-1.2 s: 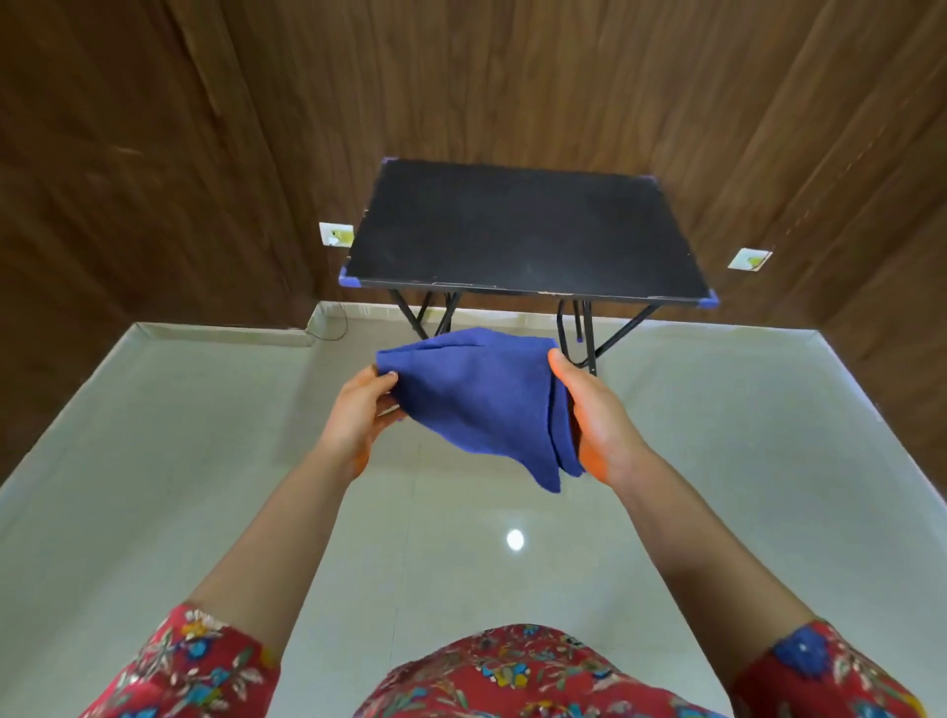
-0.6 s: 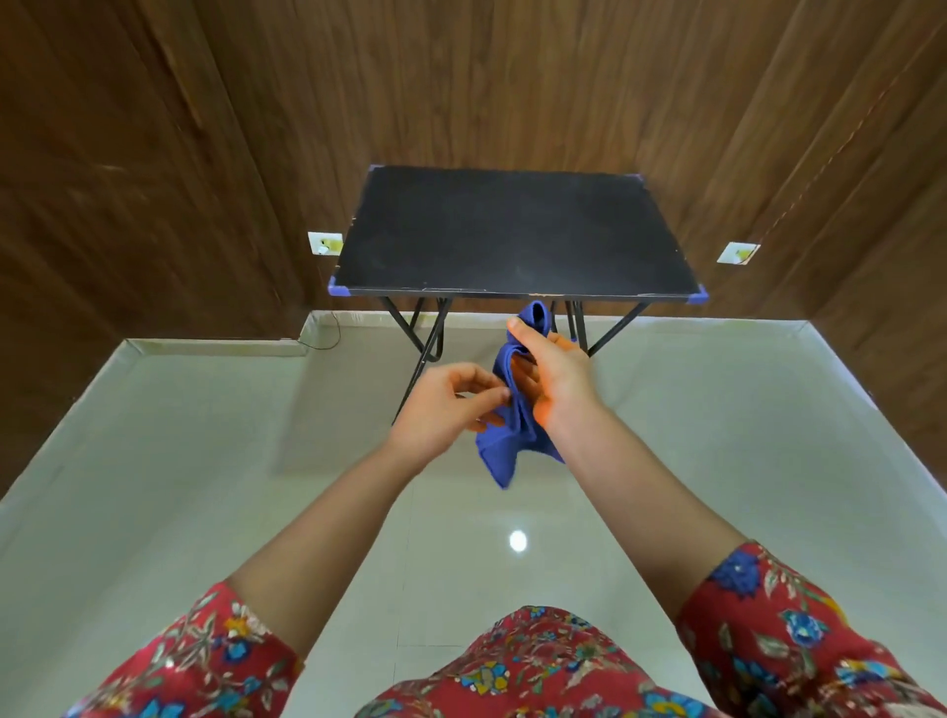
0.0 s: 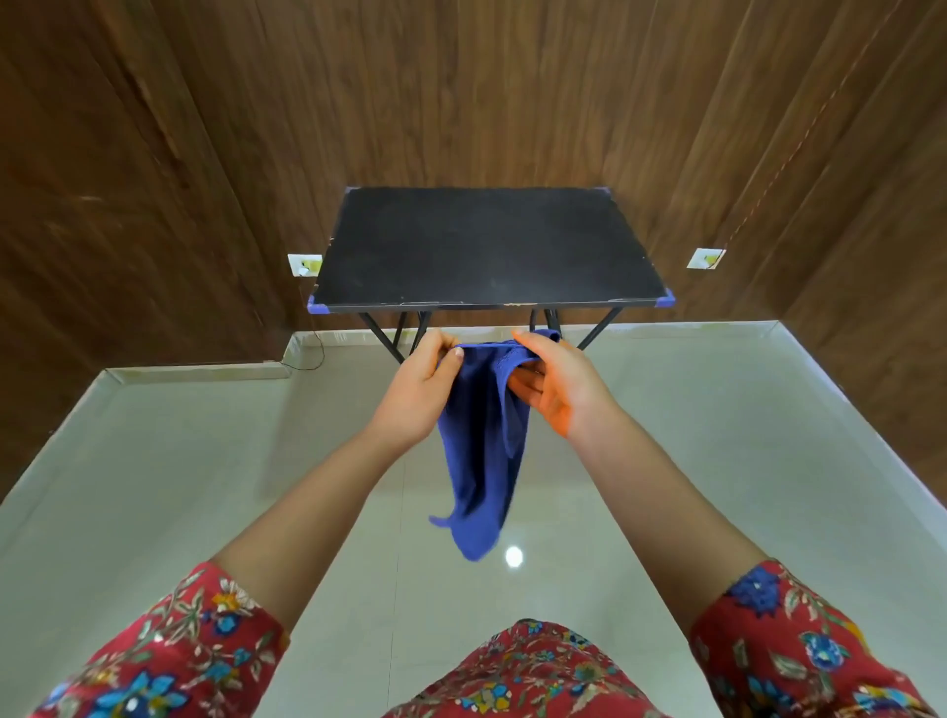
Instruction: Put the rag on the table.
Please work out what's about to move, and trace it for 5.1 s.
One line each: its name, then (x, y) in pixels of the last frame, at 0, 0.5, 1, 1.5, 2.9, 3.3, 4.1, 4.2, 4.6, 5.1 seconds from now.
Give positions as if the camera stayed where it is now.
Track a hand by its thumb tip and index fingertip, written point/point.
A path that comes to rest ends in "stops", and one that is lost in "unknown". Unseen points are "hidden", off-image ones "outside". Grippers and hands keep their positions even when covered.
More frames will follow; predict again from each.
blue cloth rag: (482, 437) (527, 410) (487, 431) (467, 520) (443, 553) (430, 559) (447, 474) (451, 476) (446, 478) (464, 381)
left hand: (458, 348)/(460, 364) (457, 359)/(467, 361) (445, 341)/(470, 341) (411, 501)/(407, 494) (440, 522)/(425, 492) (407, 542)/(404, 537) (421, 435)/(429, 437) (430, 453)/(412, 431) (414, 470)/(423, 459) (435, 366)/(423, 362)
right hand: (511, 334)/(512, 337) (551, 341)/(568, 313) (561, 339)/(542, 353) (507, 497)/(518, 490) (463, 523)/(467, 506) (469, 532)/(463, 524) (494, 446)/(482, 444) (488, 463)/(518, 421) (479, 477)/(488, 459) (472, 377)/(471, 364)

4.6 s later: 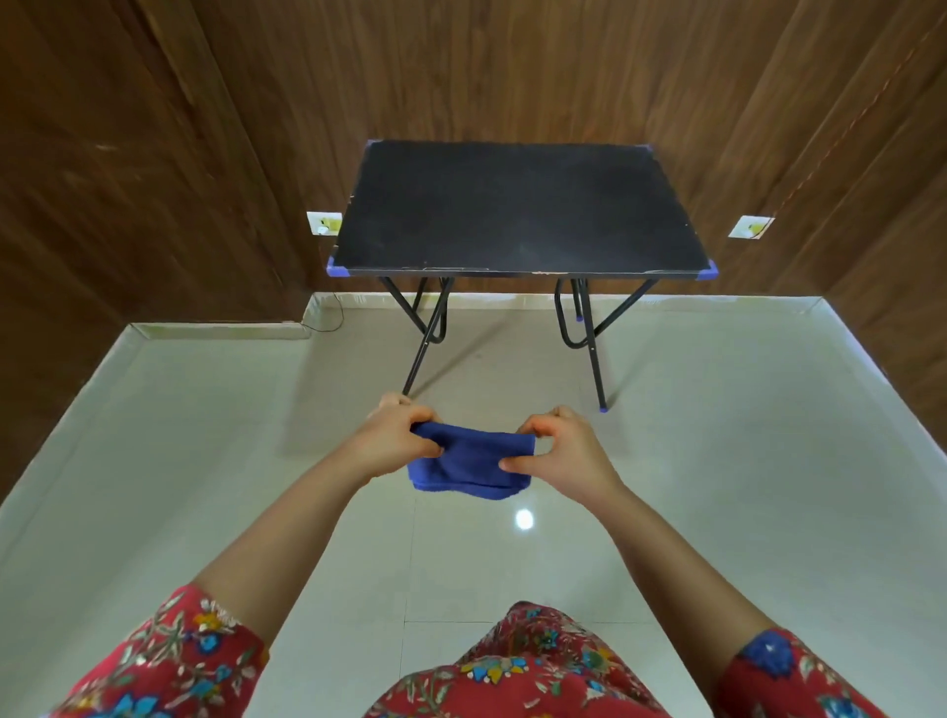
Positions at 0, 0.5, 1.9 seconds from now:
blue cloth rag: (471, 460) (491, 358) (483, 222)
left hand: (437, 451)/(447, 440) (460, 340)/(447, 334) (446, 217)/(444, 222)
right hand: (505, 461)/(516, 443) (500, 355)/(499, 339) (488, 231)/(497, 225)

